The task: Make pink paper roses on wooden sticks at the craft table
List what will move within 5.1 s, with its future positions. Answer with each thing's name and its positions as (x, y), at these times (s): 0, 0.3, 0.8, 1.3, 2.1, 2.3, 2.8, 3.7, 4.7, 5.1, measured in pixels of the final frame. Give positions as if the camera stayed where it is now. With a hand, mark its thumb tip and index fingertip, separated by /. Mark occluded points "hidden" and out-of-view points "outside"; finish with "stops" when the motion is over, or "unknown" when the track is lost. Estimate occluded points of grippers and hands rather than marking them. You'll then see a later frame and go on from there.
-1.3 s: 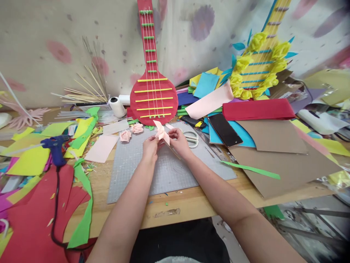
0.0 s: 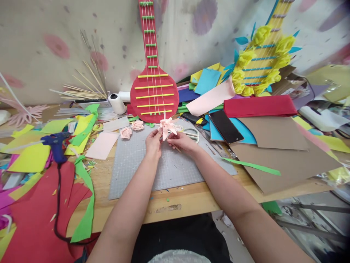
left hand: (163, 128)/(161, 130) (161, 126)/(158, 131) (162, 127)/(158, 129) (163, 131)/(153, 134) (164, 134)/(160, 129) (163, 134)/(161, 133) (163, 135)/(163, 135) stops
right hand: (167, 141)/(170, 140) (165, 139)/(168, 140) (167, 135)/(168, 139) (166, 136)/(162, 131) (167, 133)/(167, 132) stops

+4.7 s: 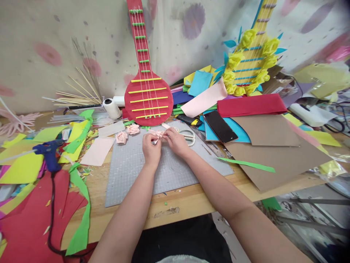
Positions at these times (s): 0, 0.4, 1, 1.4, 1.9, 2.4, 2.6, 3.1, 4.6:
left hand: (158, 139)/(157, 140) (160, 138)/(159, 139) (159, 138)/(159, 138) (159, 138)/(159, 139) (159, 136)/(157, 136) (158, 136)/(151, 138) (158, 136)/(149, 137) (155, 135)/(145, 137) (156, 134)/(145, 138)

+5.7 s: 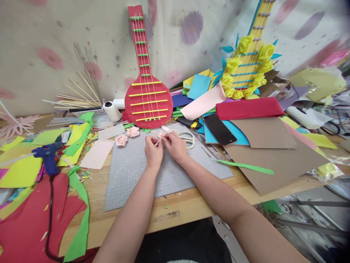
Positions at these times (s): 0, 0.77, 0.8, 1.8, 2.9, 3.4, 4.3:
wooden stick: (159, 141) hidden hidden (150, 142) hidden hidden hidden
left hand: (161, 140)/(156, 141) (160, 141)/(154, 139) (160, 141)/(153, 139) (153, 140)/(147, 138) (159, 144)/(158, 134) (159, 143)/(162, 134) (158, 141)/(159, 133)

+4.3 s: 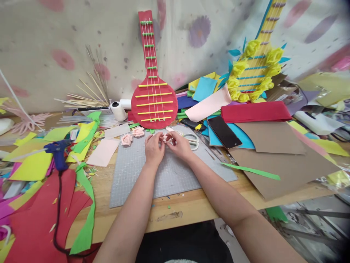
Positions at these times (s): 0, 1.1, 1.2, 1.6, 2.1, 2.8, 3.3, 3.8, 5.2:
pink paper rose with pointed petals: (165, 137) (160, 141) (160, 139) (163, 138) (163, 136) (158, 131) (162, 132) (161, 135) (166, 132)
wooden stick: hidden hidden hidden hidden (160, 143) hidden hidden (171, 138) hidden
left hand: (162, 141)/(164, 134) (156, 145)/(159, 136) (155, 144)/(156, 135) (164, 144)/(162, 142) (159, 144)/(159, 142) (156, 139)/(154, 142) (161, 141)/(158, 140) (161, 141)/(161, 138) (161, 137)/(153, 137)
right hand: (166, 142)/(165, 136) (165, 144)/(163, 139) (166, 142)/(165, 138) (165, 140)/(166, 137) (165, 140)/(167, 138) (162, 142)/(167, 133) (166, 139)/(168, 134) (168, 139)/(169, 138) (170, 138)/(172, 136)

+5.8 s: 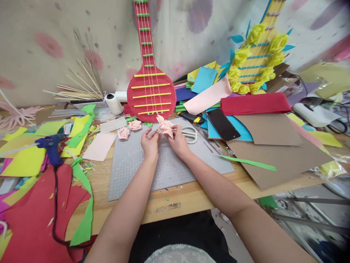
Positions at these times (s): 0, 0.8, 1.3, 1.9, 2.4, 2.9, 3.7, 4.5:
left hand: (159, 132)/(151, 129) (158, 131)/(149, 132) (158, 133)/(148, 134) (160, 131)/(149, 135) (159, 127)/(149, 132) (160, 128)/(152, 134) (165, 133)/(156, 130) (166, 134)/(158, 129)
right hand: (166, 134)/(170, 129) (167, 138)/(167, 131) (163, 139)/(165, 133) (164, 136)/(165, 132) (163, 134)/(169, 128) (164, 134)/(163, 133) stops

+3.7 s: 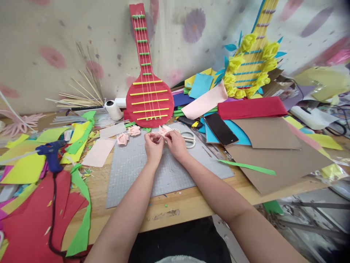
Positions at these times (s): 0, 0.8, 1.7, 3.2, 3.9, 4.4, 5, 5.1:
wooden stick: hidden hidden hidden hidden (175, 156) (170, 156) (179, 151) (177, 150)
left hand: (164, 138)/(155, 135) (164, 139)/(156, 135) (162, 136)/(158, 137) (161, 136)/(158, 137) (164, 138)/(165, 136) (163, 139)/(165, 137) (164, 136)/(163, 135) (162, 136)/(160, 135)
right hand: (166, 136)/(165, 138) (166, 136)/(164, 137) (165, 137)/(164, 139) (162, 139)/(162, 134) (168, 137)/(168, 134) (168, 136)/(168, 136) (168, 138)/(169, 135) (169, 136)/(171, 134)

